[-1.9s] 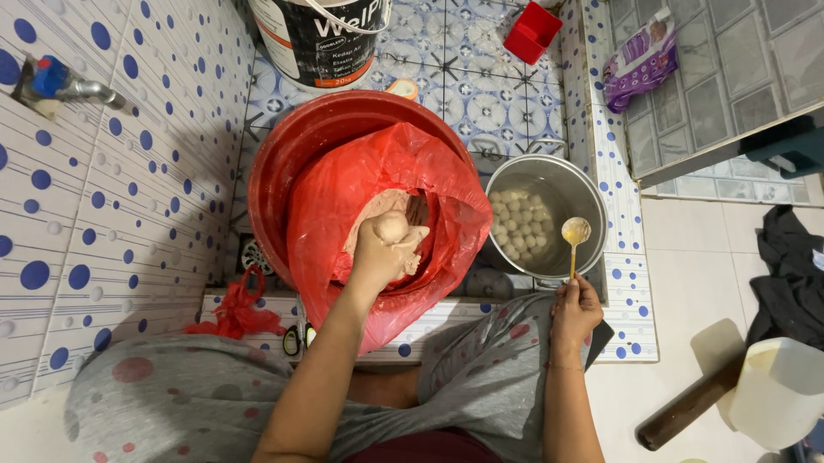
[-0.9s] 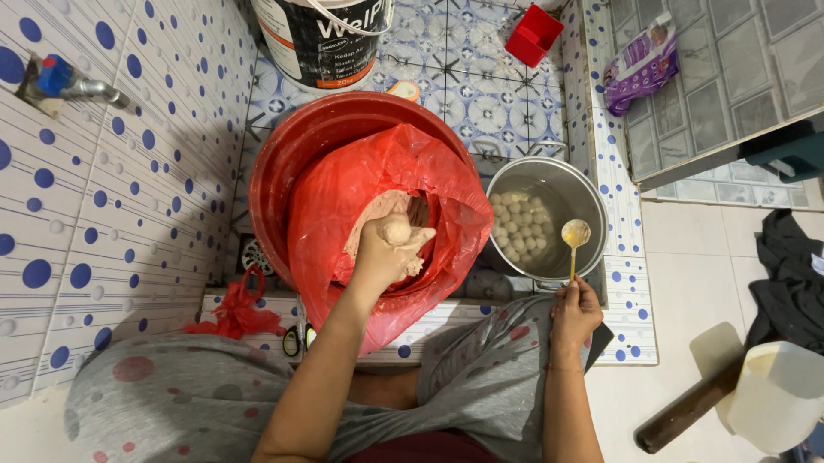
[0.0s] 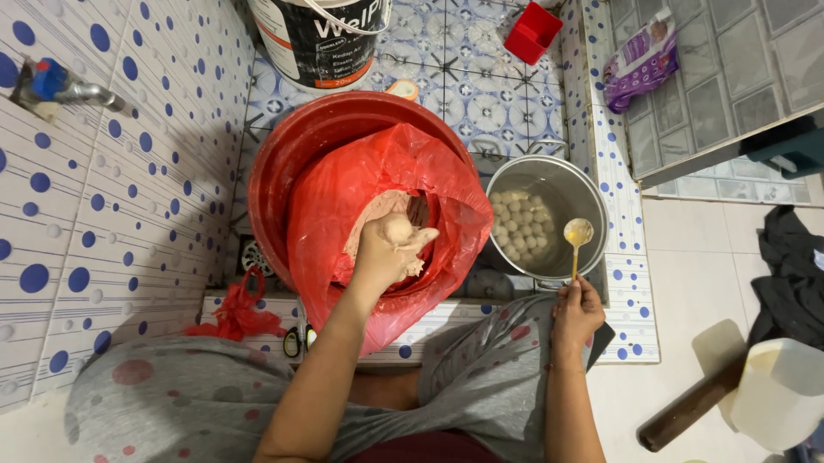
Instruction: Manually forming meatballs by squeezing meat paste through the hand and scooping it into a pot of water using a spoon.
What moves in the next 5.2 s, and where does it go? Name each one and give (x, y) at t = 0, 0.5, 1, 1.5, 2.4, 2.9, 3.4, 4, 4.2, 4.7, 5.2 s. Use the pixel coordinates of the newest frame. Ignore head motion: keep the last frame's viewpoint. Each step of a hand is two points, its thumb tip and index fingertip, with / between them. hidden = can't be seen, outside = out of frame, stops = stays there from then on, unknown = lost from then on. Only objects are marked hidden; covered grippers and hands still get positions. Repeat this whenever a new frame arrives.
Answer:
gold metal spoon: (575, 248) (541, 225) (448, 224) (426, 245) (511, 249) (512, 247) (507, 245) (431, 252) (427, 252) (513, 246) (560, 236)
handful of pink meat paste: (402, 238) (403, 239) (406, 243) (402, 242) (390, 247) (372, 252) (383, 215) (404, 223) (390, 221) (387, 214) (398, 231)
left hand: (426, 238)/(411, 243) (443, 238)/(430, 216) (436, 244)/(423, 246) (406, 239)/(409, 242) (405, 244)/(395, 238) (394, 256)/(388, 256) (393, 184)/(396, 214) (430, 223)/(426, 214) (398, 205)/(400, 207) (409, 211)/(399, 213) (416, 215)/(409, 217)
right hand: (577, 283)/(575, 275) (551, 271)/(548, 260) (486, 271)/(475, 257) (456, 279)/(445, 267) (529, 282)/(524, 277) (529, 280)/(524, 274) (528, 280)/(522, 274) (455, 273)/(445, 269) (455, 276)/(449, 272) (530, 283)/(525, 276) (561, 270)/(558, 264)

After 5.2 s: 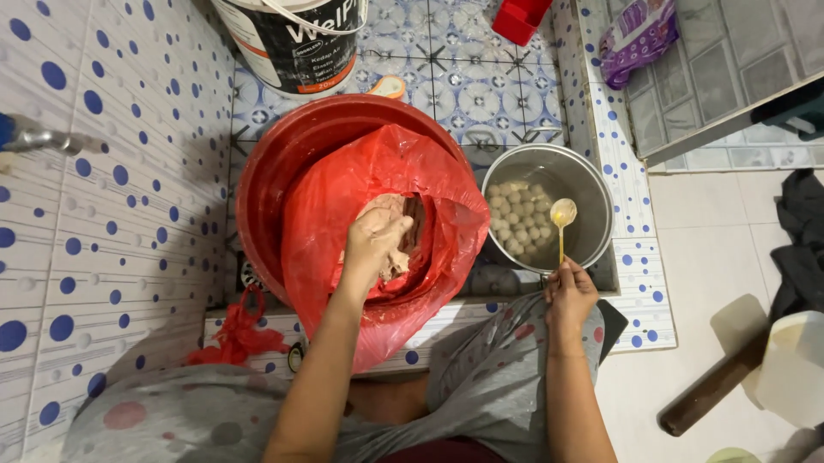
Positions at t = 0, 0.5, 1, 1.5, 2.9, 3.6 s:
gold metal spoon: (561, 226) (561, 226) (560, 226) (560, 225) (485, 225) (431, 215)
left hand: (406, 222)/(400, 223) (423, 231)/(404, 231) (423, 232)/(411, 221) (419, 223)/(402, 230) (421, 225)/(399, 236) (429, 225)/(414, 213)
right hand: (565, 263)/(561, 256) (564, 263)/(561, 255) (565, 263)/(561, 256) (564, 261)/(560, 254) (510, 271)/(503, 258) (473, 264)/(462, 243)

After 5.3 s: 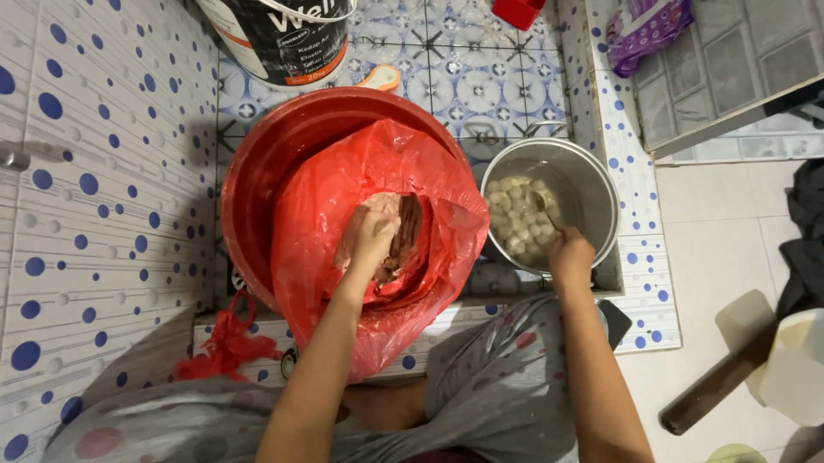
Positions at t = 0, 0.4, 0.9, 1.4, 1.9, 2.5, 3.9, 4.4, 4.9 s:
gold metal spoon: (545, 210) (550, 207) (550, 205) (550, 206) (560, 227) (581, 255) (579, 456) hidden hidden
handful of pink meat paste: (384, 229) (384, 238) (369, 254) (360, 260) (369, 254) (339, 283) (378, 285) (369, 266) (372, 261)
left hand: (399, 221)/(391, 220) (402, 246)/(407, 231) (389, 264)/(381, 253) (393, 281)/(363, 253) (401, 248)/(389, 254) (328, 245)/(340, 238) (390, 267)/(391, 270) (393, 247)/(368, 251) (393, 246)/(381, 256)
right hand: (561, 234)/(557, 228) (563, 237)/(561, 231) (566, 238)/(563, 231) (563, 243)/(562, 233) (573, 264)/(566, 255) (586, 295)/(582, 284) outside unknown

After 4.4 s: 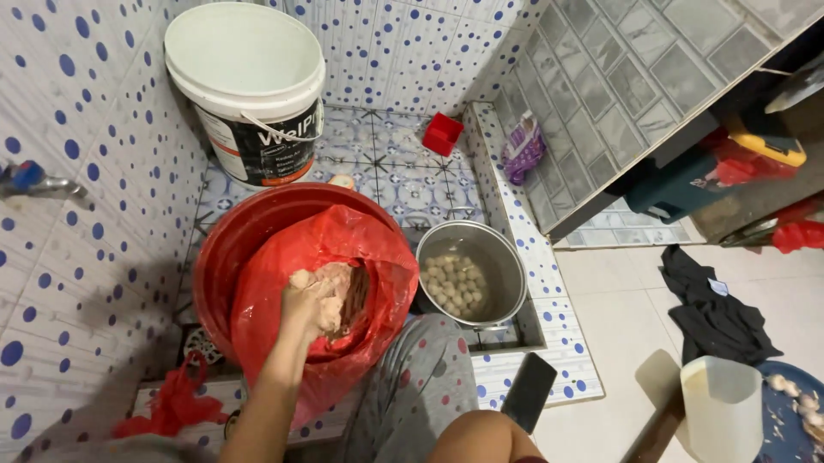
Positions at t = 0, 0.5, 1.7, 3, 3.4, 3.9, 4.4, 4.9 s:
gold metal spoon: hidden hidden (415, 277) (415, 279) (417, 261) (361, 258) (359, 250) (354, 261)
handful of pink meat paste: (319, 296) (322, 288) (323, 281) (324, 285) (324, 285) (329, 279) stops
left hand: (340, 280)/(320, 284) (340, 276)/(330, 283) (328, 259)/(319, 275) (347, 284)/(337, 278) (324, 262)/(332, 275) (356, 285)/(346, 276) (332, 288)/(325, 289) (359, 279)/(343, 272)

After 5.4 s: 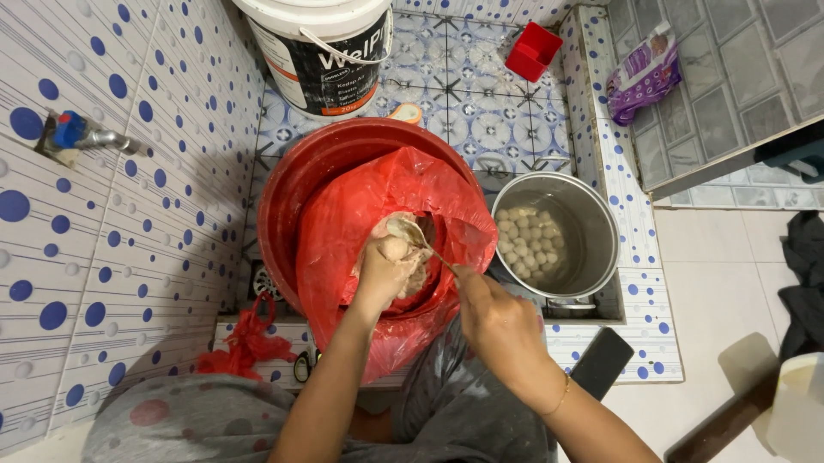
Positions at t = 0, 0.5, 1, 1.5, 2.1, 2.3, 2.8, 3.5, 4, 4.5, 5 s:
gold metal spoon: (424, 244) (451, 256) (531, 237) (549, 217) (452, 262) (435, 276) (431, 281) (418, 307) (448, 274) (472, 229) (471, 229)
handful of pink meat paste: (399, 256) (391, 256) (391, 257) (394, 257) (397, 251) (392, 254) (392, 290) (391, 281) (368, 260) (388, 262) (397, 264)
small raw meatball: (394, 247) (435, 241) hidden hidden hidden hidden hidden hidden hidden hidden hidden
left hand: (431, 253)/(421, 258) (400, 263)/(401, 259) (407, 261)/(403, 261) (411, 257)/(401, 264) (415, 256)/(398, 232) (401, 262)/(393, 236) (388, 227)/(399, 232) (390, 248)/(393, 249) (383, 244)/(373, 240) (386, 238)/(390, 249) (407, 246)/(402, 247)
right hand: (462, 286)/(455, 273) (490, 282)/(481, 282) (545, 249)/(543, 249) (566, 237)/(563, 235) (477, 296)/(468, 287) (462, 315)/(452, 302) (466, 318)/(457, 306) (447, 334)/(437, 332) (474, 303)/(468, 297) (489, 264)/(483, 257) (487, 264)/(483, 256)

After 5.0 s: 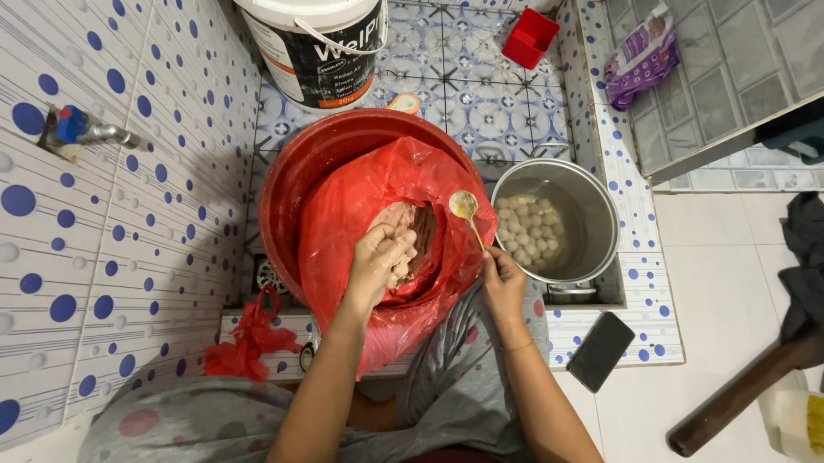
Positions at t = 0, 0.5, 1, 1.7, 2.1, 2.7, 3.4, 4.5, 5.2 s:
left hand: (406, 237)/(402, 237) (407, 238)/(399, 231) (420, 253)/(411, 258) (417, 250)/(412, 252) (407, 239)/(406, 252) (429, 246)/(413, 254) (413, 247)/(404, 254) (395, 232)/(399, 248) (430, 254)/(410, 264)

